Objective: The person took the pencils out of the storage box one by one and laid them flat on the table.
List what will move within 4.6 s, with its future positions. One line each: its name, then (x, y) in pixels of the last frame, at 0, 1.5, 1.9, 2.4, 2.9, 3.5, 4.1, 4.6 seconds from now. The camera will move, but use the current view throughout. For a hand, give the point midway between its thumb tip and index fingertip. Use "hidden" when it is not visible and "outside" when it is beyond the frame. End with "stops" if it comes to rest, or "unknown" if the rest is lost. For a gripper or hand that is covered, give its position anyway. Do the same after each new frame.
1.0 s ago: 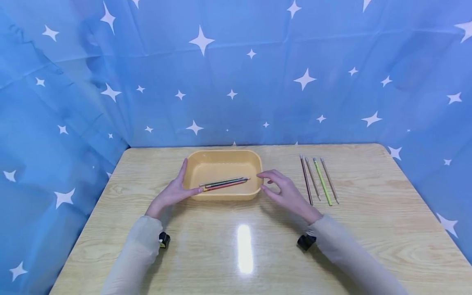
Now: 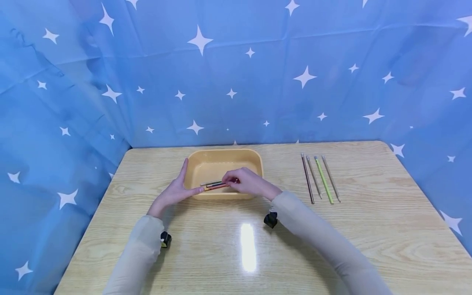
dark blue patterned pencil: (223, 184) (227, 191) (223, 183) (239, 174) (270, 166) (318, 166) (339, 173) (339, 177)
right hand: (230, 185) (231, 191) (231, 183) (247, 174) (277, 165) (323, 163) (344, 170) (344, 176)

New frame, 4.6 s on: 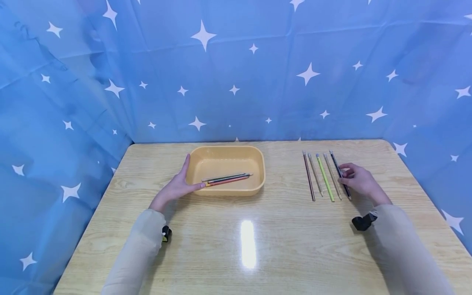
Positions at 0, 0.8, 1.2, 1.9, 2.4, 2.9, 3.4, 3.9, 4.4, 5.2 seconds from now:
right hand: (345, 174) (340, 165) (313, 168) (271, 175) (246, 175) (236, 184) (237, 184) (238, 187) (237, 187) (234, 178)

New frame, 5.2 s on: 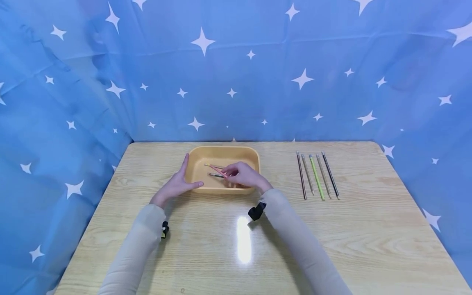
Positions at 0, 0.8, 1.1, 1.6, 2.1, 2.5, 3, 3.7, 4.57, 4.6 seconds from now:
red pencil: (224, 175) (268, 168) (295, 173) (330, 171) (336, 174) stops
right hand: (230, 177) (273, 169) (300, 173) (338, 172) (342, 176) (343, 173) (308, 164) (237, 173) (230, 177) (229, 176)

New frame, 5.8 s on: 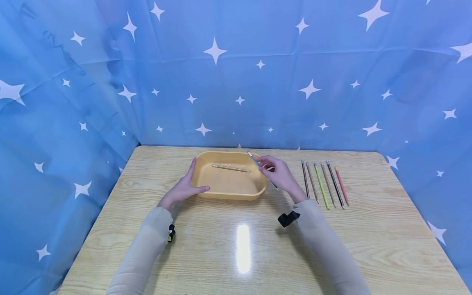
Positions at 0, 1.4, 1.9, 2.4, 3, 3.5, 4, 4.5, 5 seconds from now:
teal green pencil: (263, 170) (302, 185) stops
light wood-colored pencil: (232, 168) (232, 168) (232, 168) (232, 168) (232, 169) (231, 174) (243, 166) (285, 179) (287, 184)
right hand: (264, 164) (305, 177) (295, 172) (252, 171) (238, 171) (239, 175) (251, 169) (291, 179) (294, 188)

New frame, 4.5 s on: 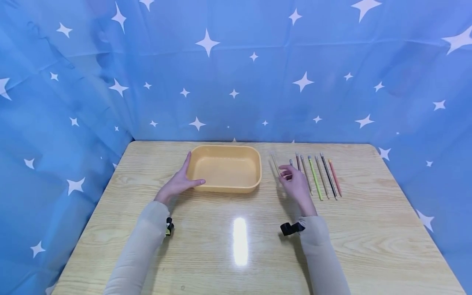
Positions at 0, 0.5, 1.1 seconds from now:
right hand: (285, 172) (288, 181) (288, 182)

